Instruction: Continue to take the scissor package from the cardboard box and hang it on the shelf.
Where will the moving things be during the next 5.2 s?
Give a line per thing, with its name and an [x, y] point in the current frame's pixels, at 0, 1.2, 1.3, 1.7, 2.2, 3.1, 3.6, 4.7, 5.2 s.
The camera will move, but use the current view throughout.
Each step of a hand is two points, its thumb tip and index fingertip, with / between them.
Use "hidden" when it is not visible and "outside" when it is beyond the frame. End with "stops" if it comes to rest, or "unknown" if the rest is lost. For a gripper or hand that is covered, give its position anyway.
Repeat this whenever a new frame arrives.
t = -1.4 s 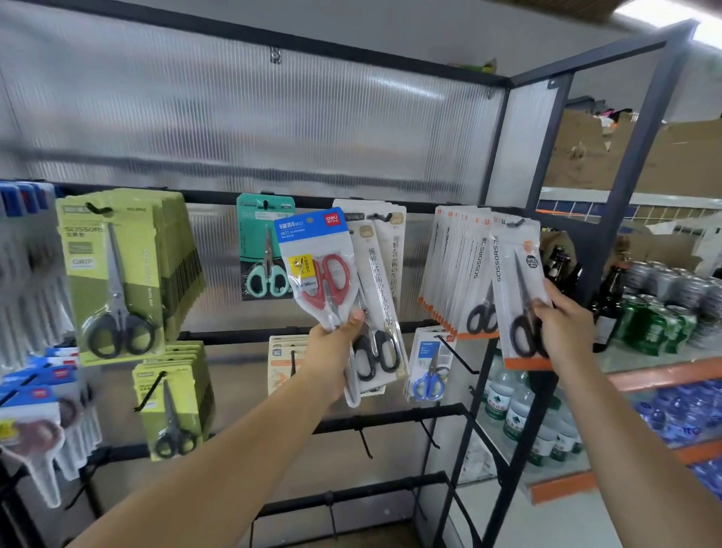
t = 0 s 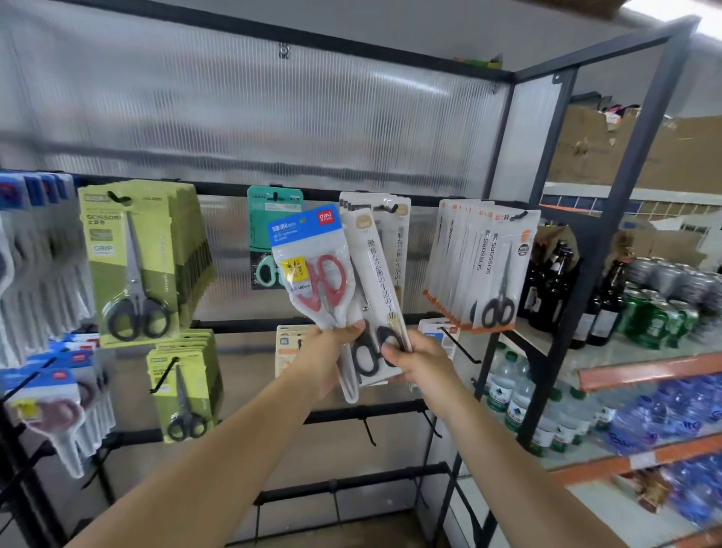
white and gold scissors package: [375, 296] [384, 269] stops
blue-topped red scissors package: [318, 277] [265, 320] [254, 338] [110, 428] [1, 461] [36, 417] stops
left hand: [364, 325]/[365, 312] [294, 366]/[290, 385] [285, 388]/[278, 401] [122, 500]/[104, 514] outside outside/[3, 431] [106, 490]/[110, 495] outside outside
right hand: [379, 348]/[377, 338] [372, 375]/[375, 364] [336, 376]/[334, 372] [119, 421]/[116, 419] [22, 418]/[12, 442] [53, 381]/[45, 406] [179, 483]/[185, 487] outside outside

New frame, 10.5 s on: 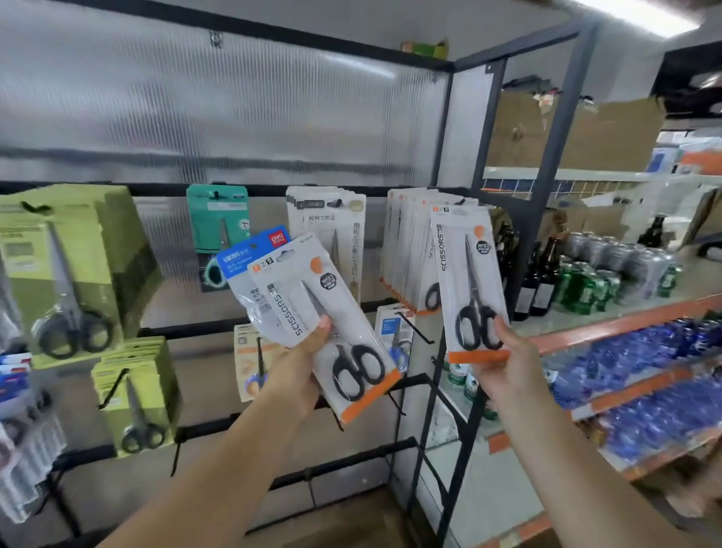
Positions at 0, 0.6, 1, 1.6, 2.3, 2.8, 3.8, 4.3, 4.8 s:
white and orange scissors package: [468, 282] [512, 268] [518, 262] [491, 258] [541, 264] [541, 264] hidden hidden hidden
white and orange scissors package: [327, 328] [385, 317] [372, 321] [364, 326] [397, 319] [476, 261] [449, 259] stops
blue-topped red scissors package: [254, 277] [332, 272] [319, 278] [310, 288] [346, 299] [359, 297] [366, 300] [418, 302] [388, 334]
white and gold scissors package: hidden hidden hidden hidden hidden [408, 320] [409, 335] [404, 329] [368, 335]
left hand: [332, 322]/[330, 310] [394, 313]/[382, 306] [382, 314]/[368, 305] [374, 317]/[353, 307] [387, 306]/[378, 308] [378, 298]/[372, 312] [382, 303]/[377, 312] [419, 327]/[411, 312] [377, 330]/[387, 332]
right hand: [484, 315]/[477, 312] [494, 292]/[489, 286] [496, 288]/[497, 281] [470, 284]/[462, 288] [418, 334]/[414, 326] [492, 278]/[503, 257] [470, 306]/[468, 282] [420, 300]/[430, 299] [382, 328]/[379, 310]

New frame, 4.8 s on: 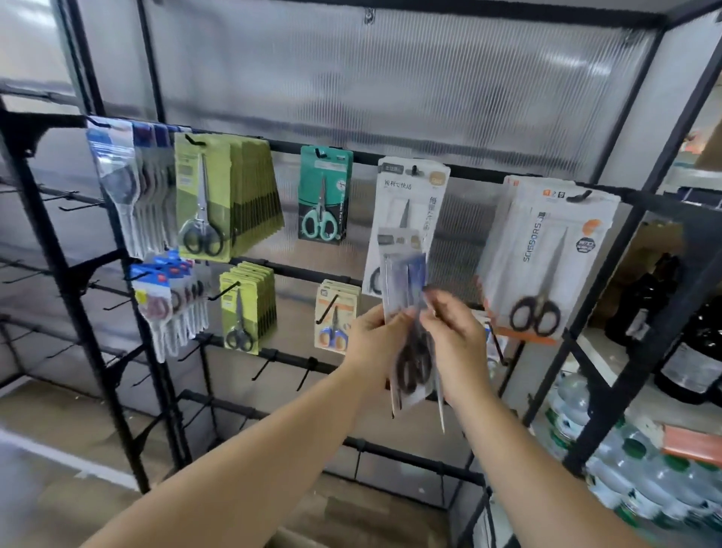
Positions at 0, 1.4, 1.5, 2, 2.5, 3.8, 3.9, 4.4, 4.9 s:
blue-topped red scissors package: [415, 316] [110, 305] [109, 307] [125, 283] hidden [155, 296] stops
white and gold scissors package: [397, 311] [62, 314] [61, 315] [63, 316] [63, 250] [404, 252] [401, 252] [399, 235] [399, 235]
left hand: [410, 310]/[418, 315] [60, 307]/[63, 302] [60, 307]/[64, 304] [60, 311]/[67, 307] [50, 244]/[69, 240] [363, 255]/[351, 264] [357, 260]/[352, 268] [340, 325]/[337, 324] outside
right hand: [419, 312]/[418, 290] [129, 290]/[142, 271] [126, 293]/[142, 274] [130, 293]/[148, 276] [70, 246]/[85, 232] [427, 238]/[440, 198] [421, 239]/[438, 199] [364, 330]/[365, 329] outside

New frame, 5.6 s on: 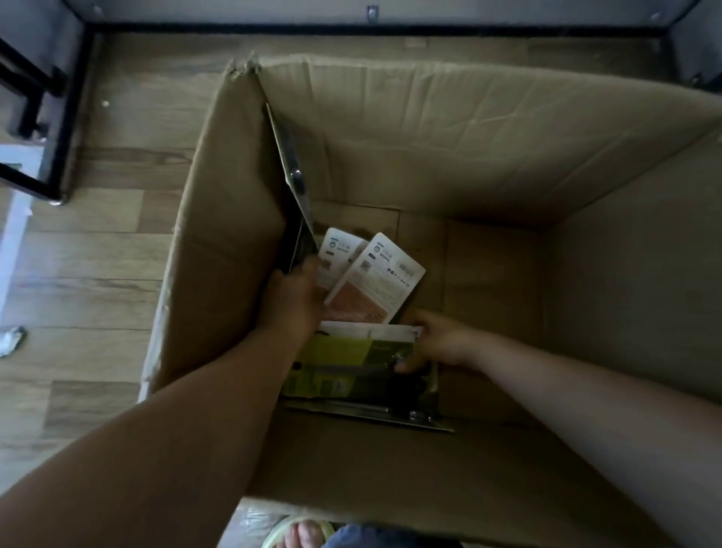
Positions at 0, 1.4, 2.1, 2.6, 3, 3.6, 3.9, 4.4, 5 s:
green scissors package: [367, 415] [320, 378] hidden hidden hidden hidden hidden hidden hidden
green scissors package: [355, 367] [321, 365] hidden hidden hidden hidden hidden hidden hidden
white and gold scissors package: [296, 249] [314, 264] hidden hidden hidden hidden hidden hidden hidden
left hand: [327, 295]/[323, 260] [305, 289]/[299, 281] unknown
right hand: [398, 372]/[402, 326] [371, 372]/[349, 343] unknown

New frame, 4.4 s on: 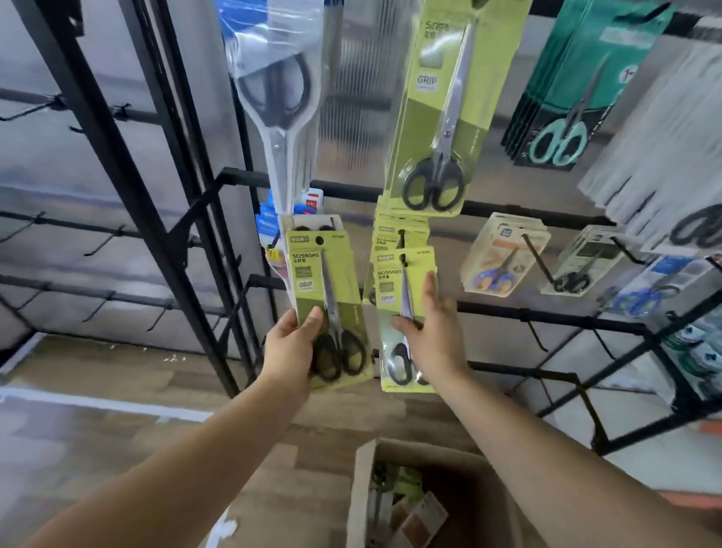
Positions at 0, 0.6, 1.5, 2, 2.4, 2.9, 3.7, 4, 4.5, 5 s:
green scissors package: [406, 320] [399, 259] hidden hidden hidden hidden hidden hidden hidden hidden
green scissors package: [329, 307] [354, 308] [401, 264] [401, 264] [401, 264] [401, 264] [401, 264] [401, 264] hidden hidden
white and gold scissors package: [310, 224] [300, 281] [342, 324] [374, 300] [534, 222] outside outside outside hidden hidden
left hand: [321, 308]/[328, 309] [320, 295]/[332, 305] [331, 324]/[320, 352] [385, 273]/[368, 244] [564, 139]/[542, 137] outside outside [619, 342]/[598, 343] [398, 520]/[391, 515] [384, 520]/[368, 505]
right hand: [395, 311]/[432, 266] [358, 311]/[376, 316] [420, 303]/[421, 265] [409, 294]/[402, 278] [566, 247]/[566, 239] outside outside [685, 364]/[657, 344] [468, 542]/[463, 542] [409, 511]/[412, 510]

